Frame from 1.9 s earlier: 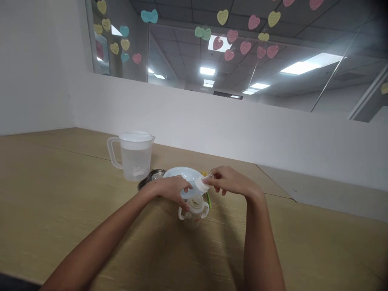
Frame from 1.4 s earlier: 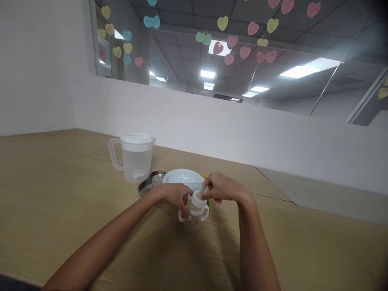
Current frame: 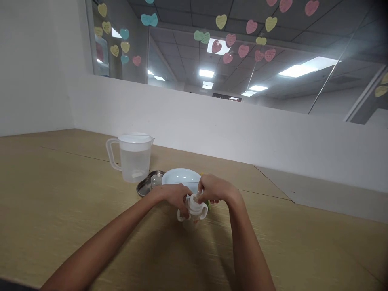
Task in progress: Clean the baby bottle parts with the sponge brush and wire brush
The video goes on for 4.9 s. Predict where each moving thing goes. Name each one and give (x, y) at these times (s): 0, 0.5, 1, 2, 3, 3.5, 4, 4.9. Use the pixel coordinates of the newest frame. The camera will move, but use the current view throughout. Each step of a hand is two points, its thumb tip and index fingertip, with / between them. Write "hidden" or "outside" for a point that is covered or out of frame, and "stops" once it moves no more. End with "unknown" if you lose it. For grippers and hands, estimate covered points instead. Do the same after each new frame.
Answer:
right hand: (203, 203)/(202, 200) (201, 201)/(198, 196) (203, 201)/(196, 195) (203, 197)/(198, 196) (201, 196)/(194, 191) (199, 196)/(195, 189) (195, 207)/(191, 187) (195, 209)/(192, 192)

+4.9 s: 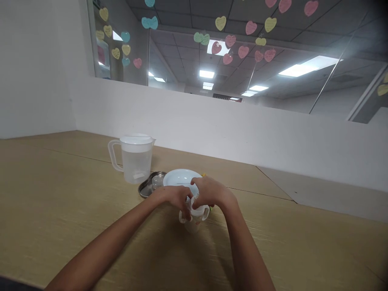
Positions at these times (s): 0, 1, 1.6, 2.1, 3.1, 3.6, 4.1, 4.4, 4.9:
left hand: (189, 221)/(192, 211) (188, 222)/(190, 210) (188, 222)/(189, 212) (183, 220)/(183, 209) (174, 187)/(176, 182) (156, 182)/(156, 180) (156, 179)/(156, 175) (157, 173)/(155, 172) (159, 181)/(160, 178)
right hand: (196, 209)/(193, 192) (191, 205)/(192, 194) (190, 206)/(192, 194) (188, 207)/(193, 194) (188, 196)/(198, 193) (206, 181)/(211, 185) (206, 180)/(210, 183) (207, 180)/(212, 183) (207, 180)/(212, 179)

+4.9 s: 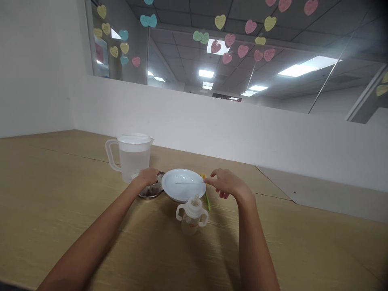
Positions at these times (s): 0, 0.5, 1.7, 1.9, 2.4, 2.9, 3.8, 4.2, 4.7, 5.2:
clear bottle cap: (155, 185) (155, 184) (193, 180) (195, 182) (197, 188) (197, 189) (198, 192) stops
left hand: (157, 181)/(159, 178) (156, 183)/(159, 177) (197, 186)/(203, 169) (199, 189)/(206, 180) (197, 193)/(192, 191) (196, 195)/(194, 193) (197, 202)/(195, 194) stops
right hand: (206, 180)/(211, 179) (205, 180)/(210, 180) (195, 188)/(186, 175) (195, 192)/(188, 183) (194, 201)/(189, 189) (194, 203)/(188, 191) (197, 210)/(193, 195) stops

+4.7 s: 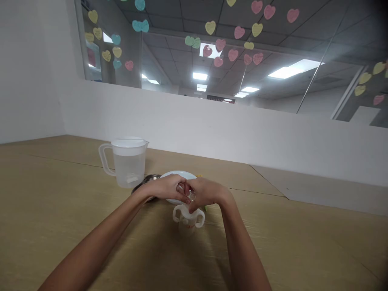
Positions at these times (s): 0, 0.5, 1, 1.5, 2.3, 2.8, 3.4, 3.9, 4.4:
clear bottle cap: (189, 194) (190, 194) (189, 198) (191, 201) stops
left hand: (190, 204)/(189, 196) (190, 204)/(189, 196) (182, 206)/(190, 195) (180, 218)/(184, 207) (182, 226)/(189, 215) (183, 226)/(191, 215) (183, 228)/(194, 213) (183, 228)/(198, 212) unknown
right hand: (191, 213)/(189, 198) (192, 213)/(189, 198) (191, 217)/(186, 195) (196, 200)/(195, 187) (189, 210)/(191, 199) stops

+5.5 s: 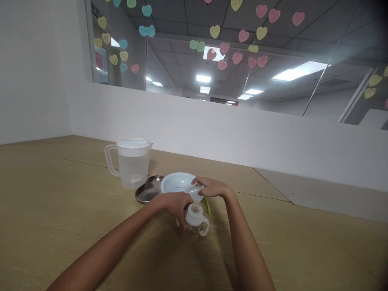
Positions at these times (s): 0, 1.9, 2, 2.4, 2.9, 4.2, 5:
right hand: (202, 195)/(192, 186) (188, 215)/(198, 211) (189, 216)/(197, 212) (192, 217)/(195, 211) (190, 213)/(200, 208) (196, 222)/(189, 207) (207, 197)/(196, 200)

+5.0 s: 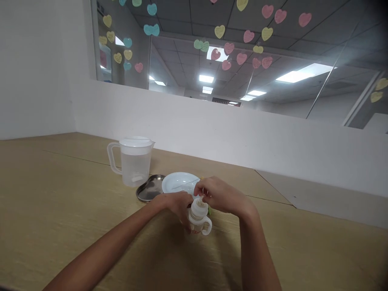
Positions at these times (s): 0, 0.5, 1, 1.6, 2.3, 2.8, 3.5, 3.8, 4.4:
white bottle collar with nipple: (199, 207) (212, 184) (226, 167) (217, 171) (215, 174) (215, 174) (192, 170) (186, 166) (181, 175)
clear bottle cap: (189, 189) (193, 180) (197, 172) (190, 186) (186, 192) (189, 192) hidden hidden hidden
right hand: (208, 198)/(198, 200) (223, 179)/(214, 176) (240, 167)/(235, 166) (230, 169)/(225, 168) (228, 170)/(223, 170) (226, 170)/(222, 169) (202, 163)/(201, 158) (188, 162)/(199, 174) (185, 171)/(191, 185)

